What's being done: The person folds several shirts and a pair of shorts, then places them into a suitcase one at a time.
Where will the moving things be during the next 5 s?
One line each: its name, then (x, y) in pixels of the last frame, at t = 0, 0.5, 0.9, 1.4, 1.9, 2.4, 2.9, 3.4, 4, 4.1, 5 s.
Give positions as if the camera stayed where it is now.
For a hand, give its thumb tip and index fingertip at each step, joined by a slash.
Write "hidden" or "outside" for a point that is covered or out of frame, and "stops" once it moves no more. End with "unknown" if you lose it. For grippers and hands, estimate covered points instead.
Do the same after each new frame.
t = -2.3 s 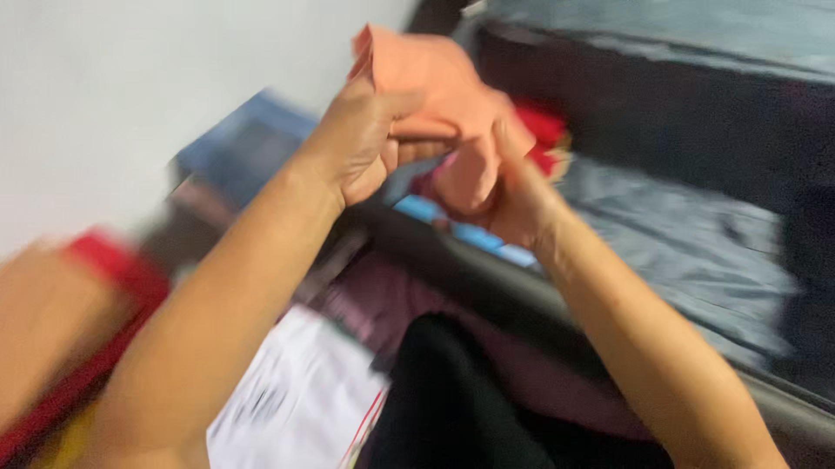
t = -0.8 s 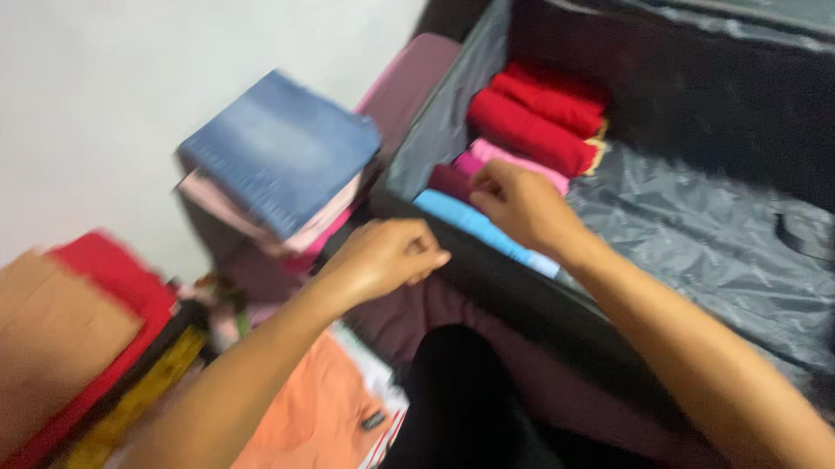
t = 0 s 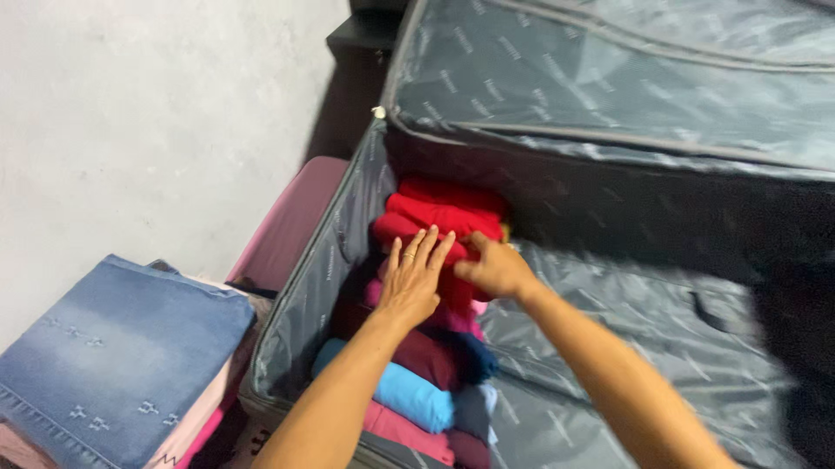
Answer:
red T-shirt with palm tree print: (444, 251) (626, 342) (714, 384) (730, 343) (753, 279) (724, 355) (617, 338) (654, 372) (580, 357) (563, 352) (553, 354)
left hand: (434, 292)/(448, 237) (578, 262)/(616, 275) (710, 290)/(741, 324) (715, 362)/(642, 263) (665, 276)/(595, 264) (770, 358)/(702, 284) (569, 278)/(593, 296) (606, 398)/(595, 366) (508, 364)/(513, 330) (507, 364)/(510, 330) (562, 330)/(541, 325)
right hand: (457, 267)/(465, 241) (641, 332)/(640, 270) (738, 358)/(732, 320) (738, 376)/(773, 301) (697, 336)/(678, 329) (768, 306)/(711, 307) (673, 297)/(649, 300) (717, 346)/(717, 348) (659, 317)/(678, 319) (608, 303)/(617, 301) (630, 344)/(645, 355)

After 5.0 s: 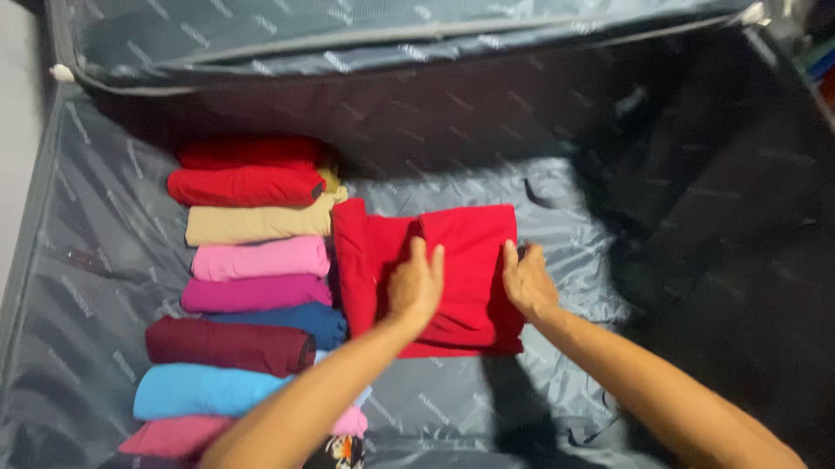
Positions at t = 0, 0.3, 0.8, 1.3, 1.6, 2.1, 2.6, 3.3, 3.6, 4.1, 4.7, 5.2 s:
red T-shirt with palm tree print: (437, 280) (422, 278) (494, 277) (482, 279) (483, 278) (479, 282) (469, 281) (430, 282) (404, 282) (400, 279) (282, 211) hidden
left hand: (440, 253)/(421, 253) (403, 263)/(373, 244) (396, 300)/(394, 296) (505, 220)/(485, 197) (508, 220)/(497, 210) (401, 226)/(382, 197) (366, 289)/(387, 250) (346, 212)/(374, 236) (359, 255)/(335, 229) (328, 197)/(368, 232) (183, 219)/(257, 207) unknown
right hand: (510, 242)/(531, 246) (488, 247)/(508, 255) (591, 233)/(602, 233) (498, 289)/(528, 265) (517, 319)/(503, 291) (532, 274)/(517, 239) (518, 275)/(509, 230) (457, 203)/(471, 177) (440, 241)/(475, 205) (415, 251)/(402, 223) (459, 255)/(393, 295) unknown

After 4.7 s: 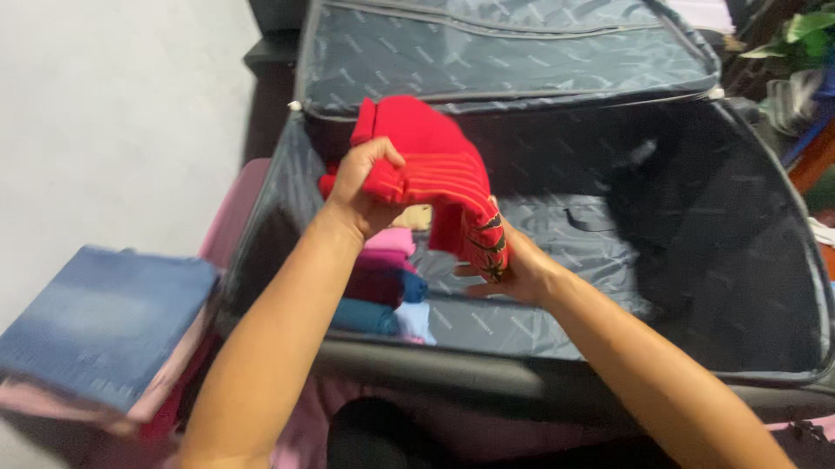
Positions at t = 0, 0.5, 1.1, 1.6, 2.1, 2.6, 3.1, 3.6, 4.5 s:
red T-shirt with palm tree print: (424, 169) (217, 297) outside outside outside outside outside outside outside
left hand: (395, 162)/(421, 161) (18, 385)/(28, 335) outside outside outside outside outside outside outside
right hand: (494, 199)/(457, 232) (249, 250)/(248, 237) outside/(243, 453) outside/(198, 460) (206, 458)/(213, 435) outside/(249, 437) outside/(257, 446) outside/(247, 442) outside

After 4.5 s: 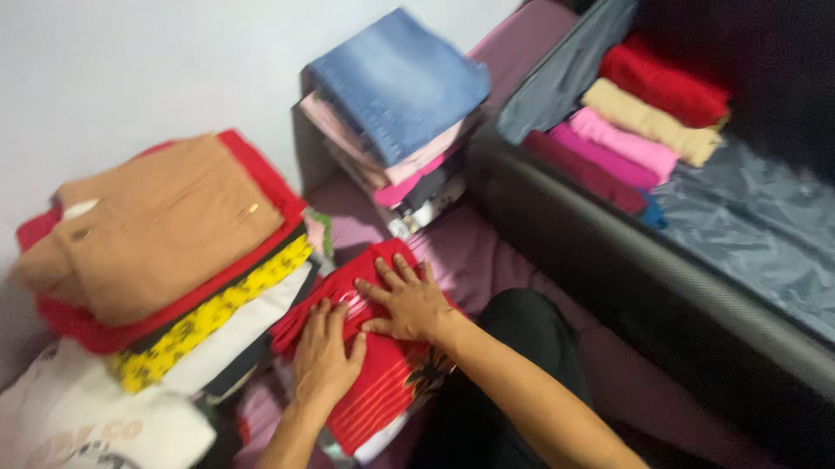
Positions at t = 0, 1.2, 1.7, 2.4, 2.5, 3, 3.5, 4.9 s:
red T-shirt with palm tree print: (372, 345) (382, 228) hidden hidden hidden hidden hidden hidden
maroon shirt with black stripe: (584, 172) (593, 187) outside outside outside outside outside (722, 331)
left hand: (361, 334)/(341, 299) (567, 200)/(586, 167) outside outside outside outside outside (673, 278)/(669, 259)
right hand: (363, 329)/(357, 277) (610, 183)/(598, 194) (819, 206)/outside outside outside outside outside outside

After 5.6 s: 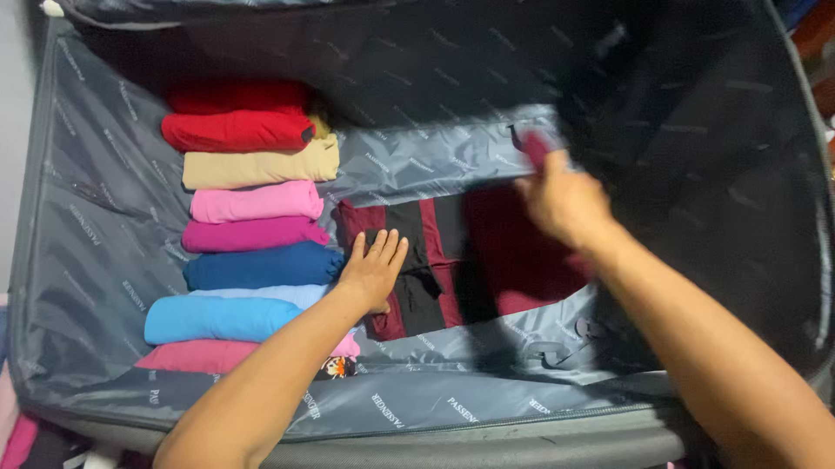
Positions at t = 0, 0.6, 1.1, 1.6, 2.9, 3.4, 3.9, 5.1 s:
maroon shirt with black stripe: (463, 258) (457, 259) (510, 236) (520, 238) (451, 267) (408, 193) outside outside
left hand: (384, 314)/(405, 239) (396, 313)/(425, 247) (429, 279)/(432, 271) (437, 291)/(413, 306) (417, 252)/(407, 256) (369, 170)/(419, 189) outside outside
right hand: (524, 185)/(553, 161) (533, 228)/(540, 227) (571, 174)/(574, 154) (601, 171)/(608, 162) (479, 246)/(503, 220) (439, 280)/(418, 235) (259, 189)/(245, 176) outside

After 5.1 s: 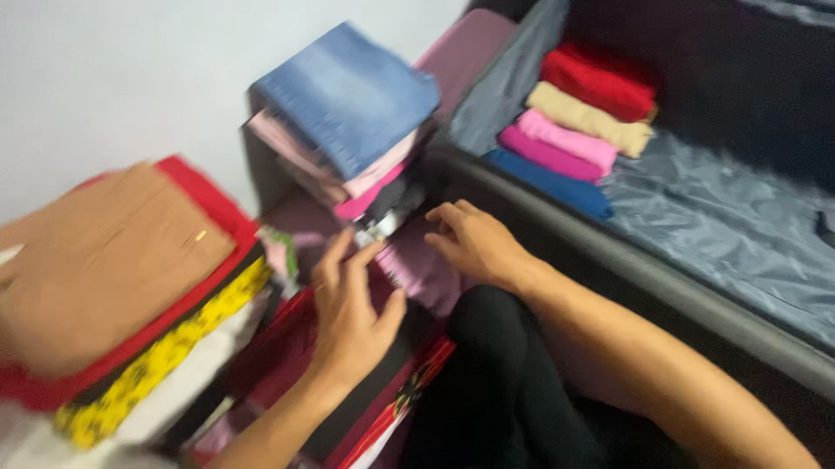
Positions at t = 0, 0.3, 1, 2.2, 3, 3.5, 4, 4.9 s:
red shirt with white lettering and black collar: (596, 87) (596, 87) (583, 125) outside outside (811, 261) (736, 313) (670, 289)
left hand: (397, 292)/(372, 242) (551, 184)/(555, 142) (571, 170)/(585, 143) (824, 248)/(806, 230) outside (769, 206)/(746, 196) (703, 312)/(715, 302) (566, 282)/(605, 245)
right hand: (428, 240)/(431, 217) (564, 167)/(566, 149) (615, 166)/(623, 147) outside outside outside/(819, 276) (756, 341)/(745, 333) (766, 320)/(789, 295)

